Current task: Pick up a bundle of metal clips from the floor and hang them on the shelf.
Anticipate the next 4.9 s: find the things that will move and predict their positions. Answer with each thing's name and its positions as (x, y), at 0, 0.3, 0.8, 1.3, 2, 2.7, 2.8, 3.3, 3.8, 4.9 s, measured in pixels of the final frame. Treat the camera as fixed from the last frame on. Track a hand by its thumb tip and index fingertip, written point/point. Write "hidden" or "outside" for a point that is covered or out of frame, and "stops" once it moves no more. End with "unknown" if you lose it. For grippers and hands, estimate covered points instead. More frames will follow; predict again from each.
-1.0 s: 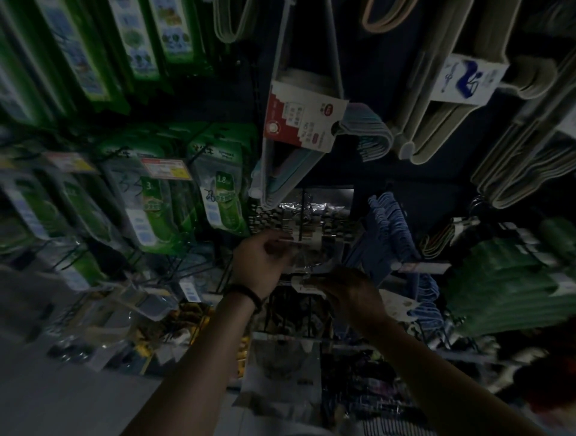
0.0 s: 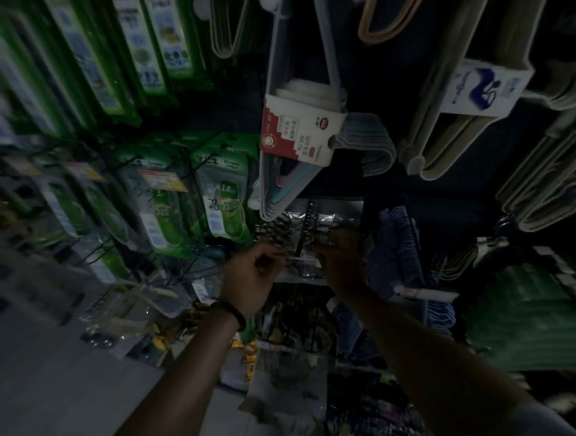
bundle of metal clip hangers: hidden hidden outside outside outside outside outside outside (296, 384) (294, 334)
left hand: (282, 263)/(286, 256) (269, 330)/(264, 315) outside outside outside outside outside outside (264, 388)/(279, 351) (284, 281)/(280, 248)
right hand: (316, 253)/(315, 250) (306, 311)/(302, 310) outside outside outside outside outside outside (339, 390)/(327, 379) (312, 324)/(307, 312)

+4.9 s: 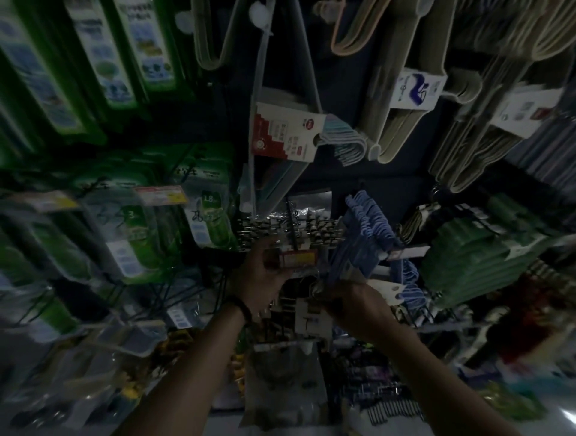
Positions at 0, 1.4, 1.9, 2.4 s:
bundle of metal clip hangers: (311, 316) (290, 244) stops
left hand: (294, 271)/(282, 242) (278, 280)/(274, 259) unknown
right hand: (324, 302)/(316, 295) (306, 260)/(298, 238) unknown

